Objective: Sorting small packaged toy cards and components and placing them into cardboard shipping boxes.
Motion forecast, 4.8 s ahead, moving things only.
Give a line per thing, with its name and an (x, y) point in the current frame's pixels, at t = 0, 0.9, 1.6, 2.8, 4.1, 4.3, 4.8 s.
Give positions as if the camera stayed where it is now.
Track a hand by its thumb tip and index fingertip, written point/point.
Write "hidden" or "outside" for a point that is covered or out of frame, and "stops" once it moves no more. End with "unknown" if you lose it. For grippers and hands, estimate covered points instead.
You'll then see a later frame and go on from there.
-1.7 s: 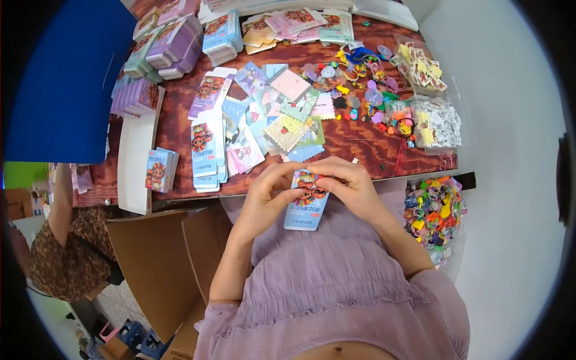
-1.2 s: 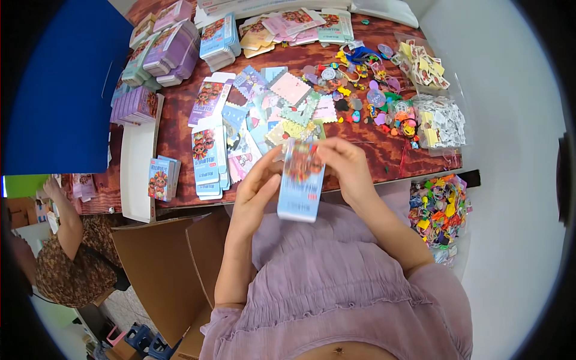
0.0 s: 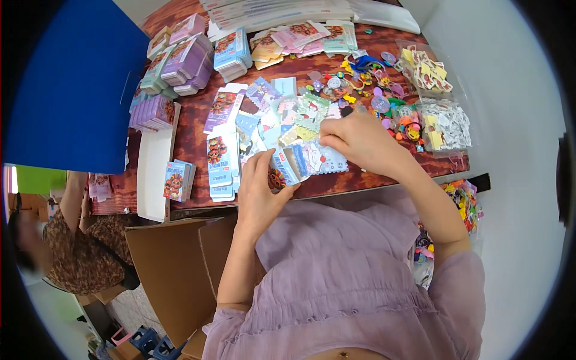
light blue cartoon toy box: (284, 171) (292, 176) (294, 185) (269, 147) (283, 155) (280, 158) (284, 162)
pastel scalloped card: (324, 157) (341, 173) (330, 176) hidden hidden hidden hidden
left hand: (293, 184)/(272, 150) (292, 193)/(277, 156) (298, 208)/(295, 164) (288, 170)/(255, 139) (291, 177)/(268, 142) (287, 179)/(267, 144) (289, 183)/(270, 145)
right hand: (323, 141)/(331, 141) (336, 149)/(343, 151) (325, 155)/(333, 156) (291, 231)/(291, 234) (350, 93)/(353, 87) (383, 82)/(379, 82) (388, 81)/(390, 79)

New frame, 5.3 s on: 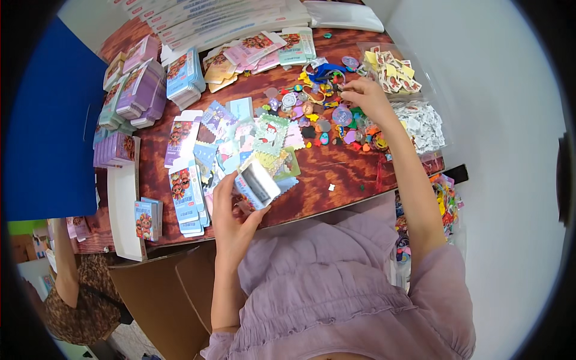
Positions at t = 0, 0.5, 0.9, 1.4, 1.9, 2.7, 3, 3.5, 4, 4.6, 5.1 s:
light blue cartoon toy box: (256, 186) (279, 186) (278, 198) (276, 197) (297, 193) (289, 192) (284, 194) (284, 193) (283, 192) (282, 193) (289, 195)
small dark toy charm: (341, 88) (295, 174) hidden hidden hidden hidden hidden hidden hidden hidden hidden
left hand: (259, 209)/(234, 175) (288, 204)/(263, 171) (289, 214)/(266, 182) (286, 221)/(262, 187) (304, 218)/(286, 182) (298, 218)/(277, 181) (294, 220)/(272, 185) (294, 219)/(271, 182) (292, 220)/(270, 181) (290, 221)/(268, 183) (295, 221)/(274, 184)
right hand: (344, 92)/(342, 90) (309, 178)/(307, 173) (300, 190)/(291, 182) (336, 177)/(334, 171) (393, 137)/(401, 134) (406, 122)/(410, 118) (407, 128)/(411, 128) (412, 128)/(416, 130) (401, 129)/(406, 126) (425, 115)/(426, 119) (429, 114)/(426, 113)

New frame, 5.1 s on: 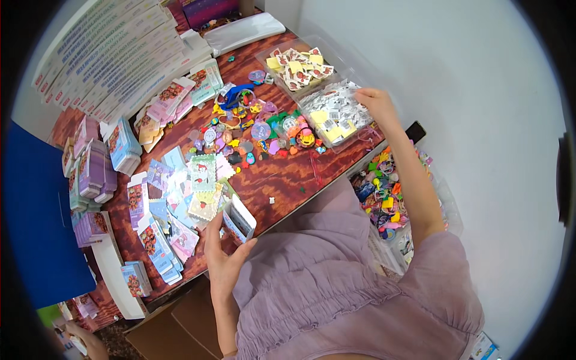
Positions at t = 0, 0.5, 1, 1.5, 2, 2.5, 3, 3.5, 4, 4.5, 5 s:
light blue cartoon toy box: (238, 220) (247, 210) (240, 222) (234, 223) (241, 219) (259, 238) (266, 236) (268, 241) (251, 249) (131, 282) (131, 282)
light blue cartoon toy box: (155, 247) (155, 247) (155, 247) (155, 247) (155, 247) (155, 247) (155, 247) (155, 247) (155, 247) (155, 247) (168, 227)
small silver packet: (359, 96) (260, 183) (239, 210) hidden hidden hidden hidden hidden hidden hidden hidden
yellow-backed cartoon sticker: hidden (285, 197) (259, 205) (232, 212) hidden hidden hidden hidden hidden hidden hidden
left hand: (252, 243)/(222, 216) (256, 225)/(225, 205) (255, 231)/(223, 212) (247, 230)/(212, 216) (263, 231)/(224, 216) (256, 242)/(236, 217) (263, 246)/(237, 218) (264, 244)/(251, 220) (244, 251)/(228, 231) (152, 250)/(126, 244) (191, 237)/(145, 225)
right hand: (352, 91)/(351, 91) (267, 186)/(269, 189) (245, 211)/(235, 201) (247, 212)/(235, 204) (256, 210)/(249, 198) (267, 209)/(255, 203) (259, 212)/(260, 211) (278, 222)/(267, 217) (265, 225)/(251, 221) (255, 227)/(245, 223) (243, 228)/(230, 213)

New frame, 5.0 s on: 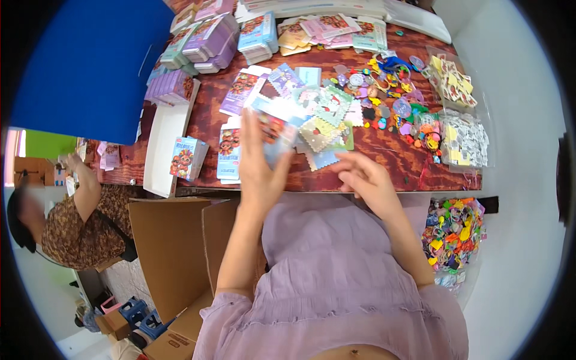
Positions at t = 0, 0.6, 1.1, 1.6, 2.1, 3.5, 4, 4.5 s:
light blue cartoon toy box: (273, 129) (329, 188) (337, 191) (339, 197) (344, 197) (337, 206) (332, 207) (331, 210)
left hand: (286, 152)/(254, 112) (339, 211)/(341, 186) (334, 193)/(342, 178) (336, 194)/(349, 191) (326, 195)/(330, 174) (326, 200)/(328, 166) (326, 199)/(333, 170) (325, 204)/(332, 172)
right hand: (342, 176)/(337, 155) (346, 189)/(350, 168) (348, 189)/(354, 159) (359, 186)/(354, 178) (363, 183)/(359, 172) (356, 192)/(354, 183) (348, 191)/(349, 187) (350, 191)/(345, 187)

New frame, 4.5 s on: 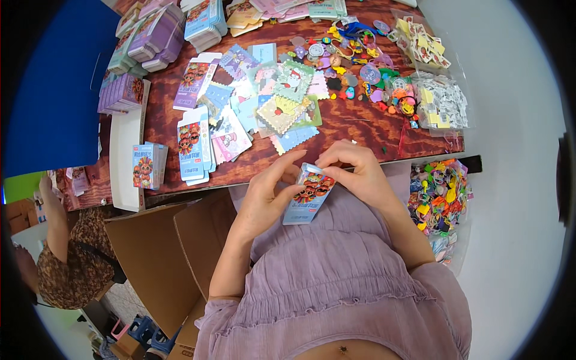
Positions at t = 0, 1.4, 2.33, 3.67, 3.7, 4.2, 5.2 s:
light blue cartoon toy box: (309, 193) (265, 142) (301, 158) (336, 145) (336, 146) (323, 151) (332, 151)
thin red string: (400, 140) (400, 140) (400, 140) (395, 135) (394, 135) (389, 136) (369, 142)
left hand: (301, 188)/(303, 153) (276, 161)/(243, 132) (298, 180)/(283, 141) (332, 166)/(318, 127) (332, 167)/(319, 128) (323, 173)/(309, 135) (338, 172)/(316, 137)
right hand: (327, 171)/(320, 167) (298, 79)/(301, 53) (336, 106)/(335, 99) (397, 140)/(403, 131) (396, 141)/(401, 131) (386, 126)/(388, 121) (374, 146)/(384, 141)

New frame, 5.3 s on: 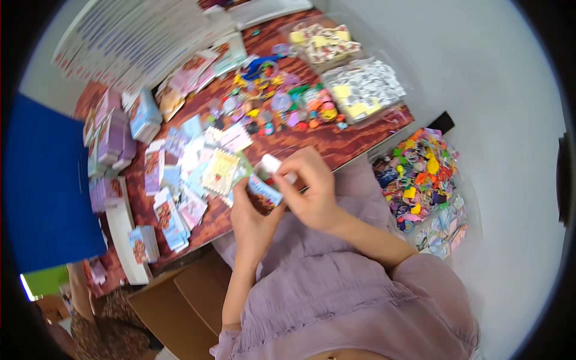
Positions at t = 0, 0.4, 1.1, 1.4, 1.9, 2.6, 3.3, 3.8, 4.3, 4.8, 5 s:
light blue cartoon toy box: (265, 190) (268, 181) (269, 174) (269, 173) (272, 175) (251, 191) (276, 210) (283, 210) (280, 221) (136, 245) (133, 244)
yellow-backed cartoon sticker: hidden (374, 104) (368, 89) (365, 90) (359, 93) hidden hidden hidden hidden hidden hidden
small silver packet: hidden hidden hidden (363, 86) (363, 87) (261, 180) hidden hidden hidden hidden hidden
left hand: (283, 202)/(251, 181) (284, 195)/(251, 171) (285, 190)/(254, 164) (287, 188)/(255, 164) (283, 194)/(254, 168) (273, 199)/(235, 181) (274, 218)/(253, 190) (278, 221)/(257, 189) (273, 223)/(263, 194) (123, 251)/(112, 238) (121, 246)/(111, 240)
right hand: (279, 178)/(283, 174) (328, 138)/(327, 138) (368, 88)/(368, 86) (358, 90)/(359, 88) (362, 92)/(360, 88) (263, 187)/(257, 174) (290, 185)/(282, 180) (287, 191)/(285, 187) (291, 201)/(279, 196) (419, 314)/(395, 319) outside

